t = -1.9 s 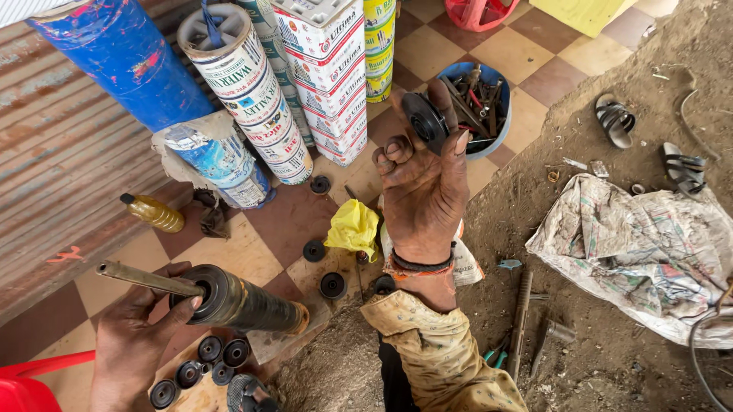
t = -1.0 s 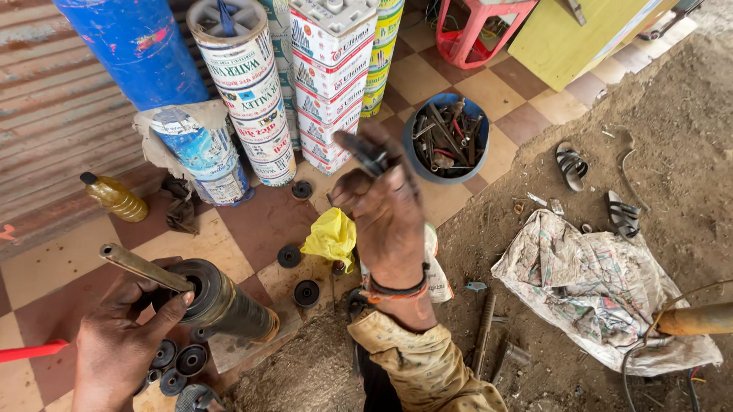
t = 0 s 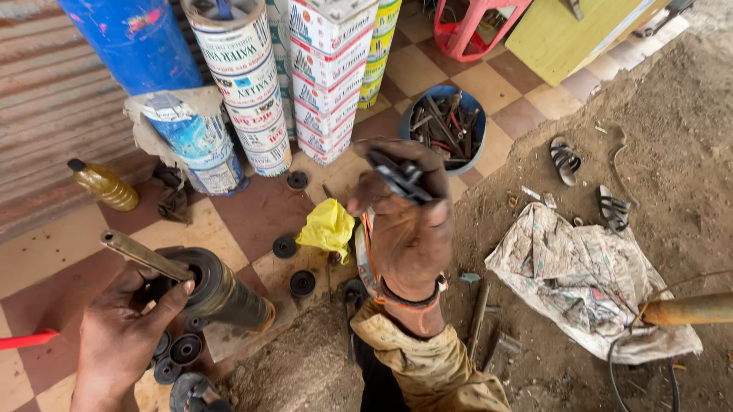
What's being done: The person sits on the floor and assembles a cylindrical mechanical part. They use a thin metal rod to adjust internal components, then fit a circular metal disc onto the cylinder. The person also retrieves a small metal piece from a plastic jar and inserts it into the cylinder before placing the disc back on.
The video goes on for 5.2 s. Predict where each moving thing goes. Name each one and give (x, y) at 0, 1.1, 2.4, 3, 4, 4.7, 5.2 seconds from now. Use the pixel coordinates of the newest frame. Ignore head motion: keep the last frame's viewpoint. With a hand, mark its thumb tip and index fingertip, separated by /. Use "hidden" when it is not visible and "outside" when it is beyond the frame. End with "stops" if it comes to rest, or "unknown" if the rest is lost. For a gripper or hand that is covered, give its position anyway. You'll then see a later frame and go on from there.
black disc with raised hub: (401, 177) (452, 173) (436, 178) (427, 186) (448, 189) (453, 186) (454, 178)
left hand: (185, 290)/(180, 272) (186, 286)/(178, 274) (198, 283)/(188, 272) (195, 284)/(185, 267) (225, 275)/(216, 254) (221, 274)/(211, 258) (219, 274)/(206, 255)
right hand: (444, 204)/(397, 152) (504, 199)/(467, 158) (501, 201)/(442, 162) (486, 213)/(430, 166) (494, 236)/(436, 171) (502, 235)/(446, 162) (510, 223)/(451, 156)

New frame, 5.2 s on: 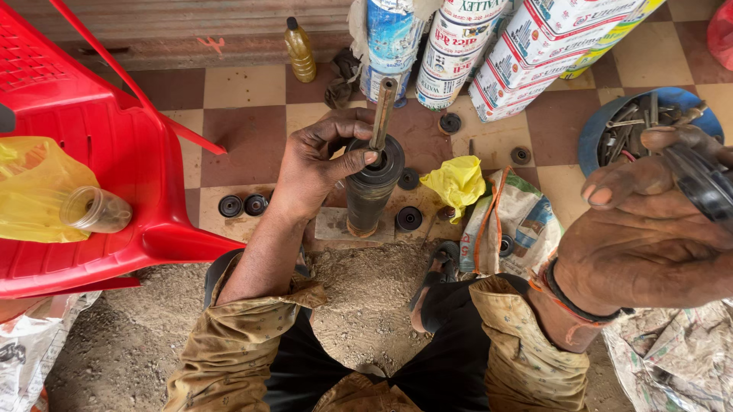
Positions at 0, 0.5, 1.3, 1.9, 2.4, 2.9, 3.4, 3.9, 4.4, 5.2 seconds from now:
dark metal cylinder with protruding shaft: (372, 183) (364, 180) (359, 176) (359, 175) (364, 178) (365, 178) (372, 181) stops
black disc with raised hub: (701, 187) (634, 181) (441, 231) (500, 215) (607, 213) (565, 205) (628, 218) (613, 212) (570, 164) (604, 167)
left hand: (371, 161)/(370, 139) (354, 153)/(351, 135) (337, 150)/(335, 135) (335, 149)/(336, 133) (341, 152)/(340, 134) (346, 153)/(345, 132) (377, 158)/(370, 135) (387, 153)/(377, 132) (383, 150)/(377, 129) (382, 152)/(373, 130)
right hand: outside/(717, 159) (704, 242)/(658, 159) (408, 288)/(442, 200) (467, 271)/(514, 171) (643, 280)/(610, 174) (600, 267)/(564, 167) (672, 291)/(637, 173) (675, 280)/(619, 175) (659, 184)/(561, 139) (679, 209)/(626, 138)

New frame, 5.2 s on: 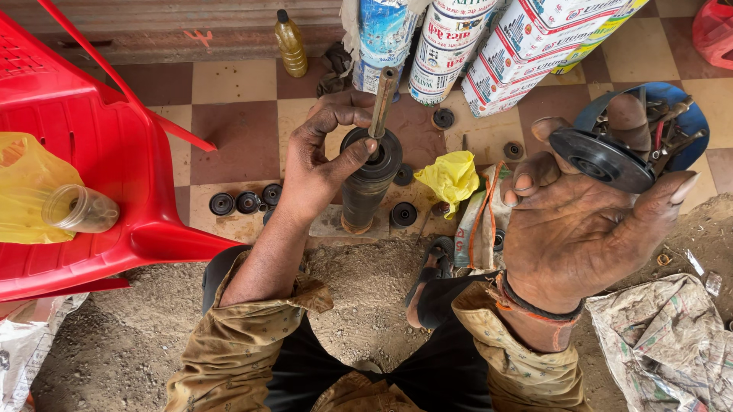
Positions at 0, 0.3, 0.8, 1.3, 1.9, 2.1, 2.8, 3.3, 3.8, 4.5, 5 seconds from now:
dark metal cylinder with protruding shaft: (366, 179) (367, 178) (367, 178) (367, 179) (372, 177) (371, 176) (382, 169) (384, 171) (385, 167) (387, 162) (379, 163)
black disc with raised hub: (601, 159) (603, 160) (601, 160) (597, 159) (529, 134) (464, 144) (435, 160) (433, 159) (468, 95) (397, 59) (350, 112)
left hand: (378, 146)/(369, 124) (379, 147)/(370, 124) (375, 157)/(365, 136) (365, 156)/(365, 132) (363, 161)/(367, 146) (364, 164)/(375, 146) (383, 174)/(397, 139) (388, 151)/(400, 139) (409, 185)/(398, 140) (408, 184)/(397, 139) (409, 174)/(380, 93)
right hand: (677, 200)/(623, 130) (680, 205)/(618, 132) (680, 201)/(613, 136) (676, 203)/(605, 140) (598, 165)/(567, 115) (500, 174)/(542, 106) (459, 198)/(529, 116) (474, 179)/(534, 108) (585, 104)/(509, 83) (456, 97)/(506, 15) (411, 139)/(478, 17)

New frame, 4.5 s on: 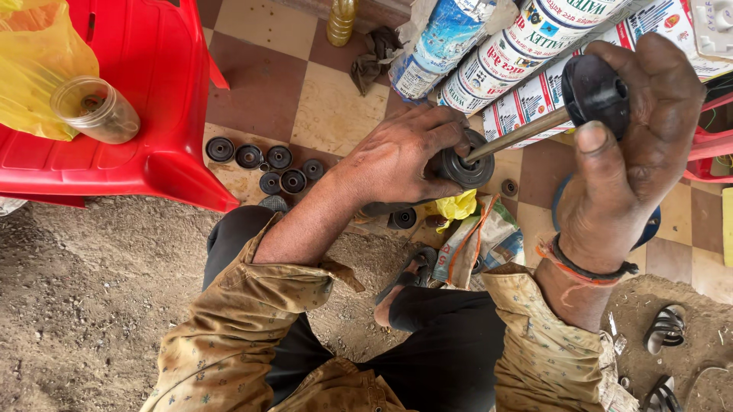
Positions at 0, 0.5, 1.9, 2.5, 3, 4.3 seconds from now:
dark metal cylinder with protruding shaft: (447, 169) (443, 168) (442, 174) (435, 172) (418, 176) (418, 176)
black disc with raised hub: (596, 96) (522, 127) (496, 147) (466, 155) stops
left hand: (452, 195)/(459, 150) (459, 186)/(465, 102) (441, 208)/(452, 137) (427, 205)/(431, 135) (381, 194)/(396, 113) (297, 105)/(297, 79)
right hand: (563, 137)/(633, 81) (510, 161)/(603, 71) (495, 156)/(506, 139) (514, 279)/(542, 252) (557, 398)/(550, 351) (474, 266)/(500, 274)

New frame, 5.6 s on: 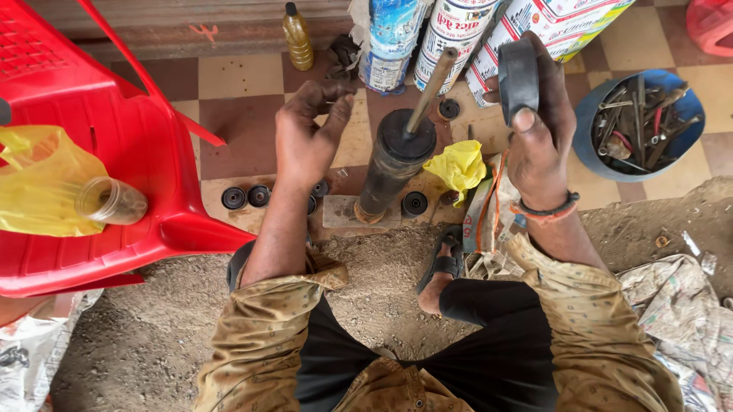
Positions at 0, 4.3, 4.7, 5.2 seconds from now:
black disc with raised hub: (408, 135) (385, 132) (395, 133) (370, 135)
left hand: (348, 100)/(346, 92) (334, 147)/(312, 127) (343, 148)/(325, 127) (330, 149)/(316, 128)

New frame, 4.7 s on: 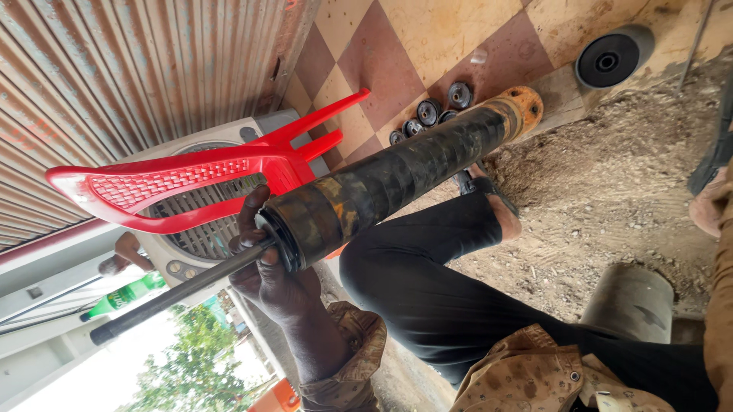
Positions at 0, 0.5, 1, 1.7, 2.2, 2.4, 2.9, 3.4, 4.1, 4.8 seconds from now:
dark metal cylinder with protruding shaft: (392, 180) (387, 180) (382, 183) (340, 241) (361, 214) (397, 169) (400, 190) (283, 286) (338, 239) (367, 205)
black disc with raised hub: (279, 239) (295, 216) (329, 185) (282, 185) (293, 164) (273, 176) (274, 165) (257, 166) (196, 81) (415, 83)
left hand: (270, 255)/(261, 234) (296, 224)/(280, 210) (333, 188)/(313, 178) (288, 190)/(263, 171) (285, 164)/(261, 135) (254, 178)/(235, 144) (246, 165)/(228, 129) (238, 173)/(203, 118) (361, 160)/(338, 119) (366, 156)/(350, 135)

